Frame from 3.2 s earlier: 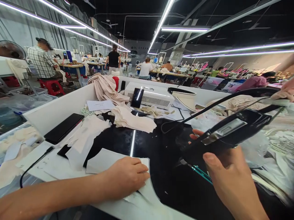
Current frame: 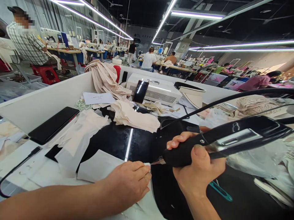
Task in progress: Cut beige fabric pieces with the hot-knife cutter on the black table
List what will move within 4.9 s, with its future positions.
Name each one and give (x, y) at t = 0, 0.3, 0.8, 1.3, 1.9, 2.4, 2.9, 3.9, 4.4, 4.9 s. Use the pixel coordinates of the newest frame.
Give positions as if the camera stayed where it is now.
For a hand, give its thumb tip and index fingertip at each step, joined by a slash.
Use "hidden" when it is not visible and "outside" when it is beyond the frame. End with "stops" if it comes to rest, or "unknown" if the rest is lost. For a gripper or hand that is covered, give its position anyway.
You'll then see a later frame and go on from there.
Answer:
black hot-knife cutter: (224, 139) (217, 138) (212, 139) (204, 141) (205, 139) (247, 166) (250, 169) (238, 163) (231, 163) (226, 162)
pale beige curved fabric piece: (113, 170) (112, 170) (110, 171) (109, 171) (109, 167) (114, 160) (112, 164) (112, 162) stops
left hand: (150, 184)/(148, 178) (151, 184)/(148, 177) (149, 186)/(149, 174) (148, 184)/(149, 174) (148, 182)/(146, 175) (138, 160)/(141, 150) (157, 200)/(157, 189) (152, 192)/(155, 183) (151, 191)/(154, 183) (150, 190)/(154, 182)
right hand: (188, 138)/(201, 129) (186, 137)/(198, 129) (184, 137)/(193, 132) (181, 140)/(190, 133) (186, 139)/(193, 131) (215, 162)/(226, 150) (227, 170)/(235, 157) (220, 168)/(223, 153) (211, 162)/(217, 158) (207, 162)/(212, 161)

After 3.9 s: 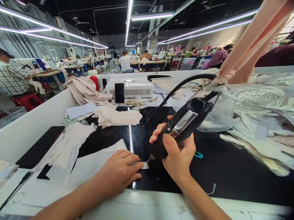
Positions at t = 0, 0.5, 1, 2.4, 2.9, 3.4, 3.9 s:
black hot-knife cutter: (181, 125) (178, 127) (177, 128) (187, 129) (188, 128) (188, 127) (173, 121)
left hand: (142, 175)/(144, 166) (141, 173)/(144, 167) (140, 173)/(143, 166) (132, 160)/(138, 162) (135, 164)/(139, 165) (141, 174)/(138, 170) (142, 175)/(139, 169)
right hand: (162, 131)/(169, 121) (159, 130)/(166, 126) (157, 131)/(164, 129) (163, 133)/(173, 121) (162, 134)/(173, 121) (163, 133)/(173, 120) (152, 128)/(163, 116)

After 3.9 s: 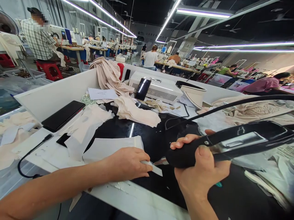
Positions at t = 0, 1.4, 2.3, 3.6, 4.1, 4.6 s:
black hot-knife cutter: (227, 144) (237, 150) (238, 154) (222, 140) (222, 137) (218, 136)
pale beige curved fabric piece: (117, 150) (117, 150) (117, 149) (131, 164) stops
left hand: (148, 176)/(147, 170) (146, 174)/(149, 168) (147, 173)/(149, 168) (147, 167)/(156, 150) stops
right hand: (192, 141)/(208, 133) (198, 145)/(210, 137) (203, 147)/(217, 140) (203, 135)/(204, 130) (200, 133)/(205, 129) (195, 132)/(202, 129)

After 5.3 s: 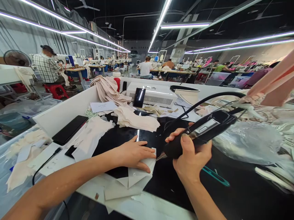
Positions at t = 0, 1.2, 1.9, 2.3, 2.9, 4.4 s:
black hot-knife cutter: (200, 131) (199, 135) (202, 140) (200, 139) (203, 139) (203, 138)
left hand: (150, 171)/(157, 160) (150, 172)/(158, 160) (148, 174)/(157, 159) (146, 173)/(154, 157) (147, 172)/(148, 167) (135, 173)/(142, 173)
right hand: (181, 130)/(188, 128) (180, 133)/(188, 130) (181, 139)/(187, 133) (179, 139)/(186, 134) (180, 137)/(186, 132) (174, 140)/(183, 131)

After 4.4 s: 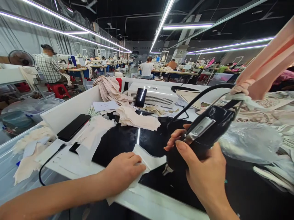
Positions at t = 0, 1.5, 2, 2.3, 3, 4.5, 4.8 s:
black hot-knife cutter: (201, 135) hidden (190, 124) (189, 124) (190, 125) (240, 155) (237, 160)
pale beige curved fabric piece: (134, 169) (137, 171) (138, 174) (138, 174) (137, 173) (138, 171) (136, 170)
left hand: (136, 170)/(142, 170) (141, 160)/(148, 159) (142, 160)/(148, 160) (142, 160)/(148, 160) (141, 159)/(147, 161) (149, 168)/(149, 170) (145, 168)/(148, 169)

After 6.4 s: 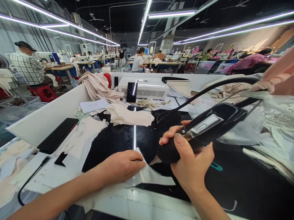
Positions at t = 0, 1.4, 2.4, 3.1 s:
black hot-knife cutter: (202, 130) (220, 147) (203, 139) (230, 155)
pale beige curved fabric piece: (131, 172) (125, 167) stops
left hand: (142, 168)/(145, 167) (145, 177)/(152, 179) (147, 178)/(152, 180) (144, 176)/(153, 179)
right hand: (171, 130)/(182, 124) (182, 144)/(197, 137) (172, 137)/(184, 132) (191, 152)/(201, 142)

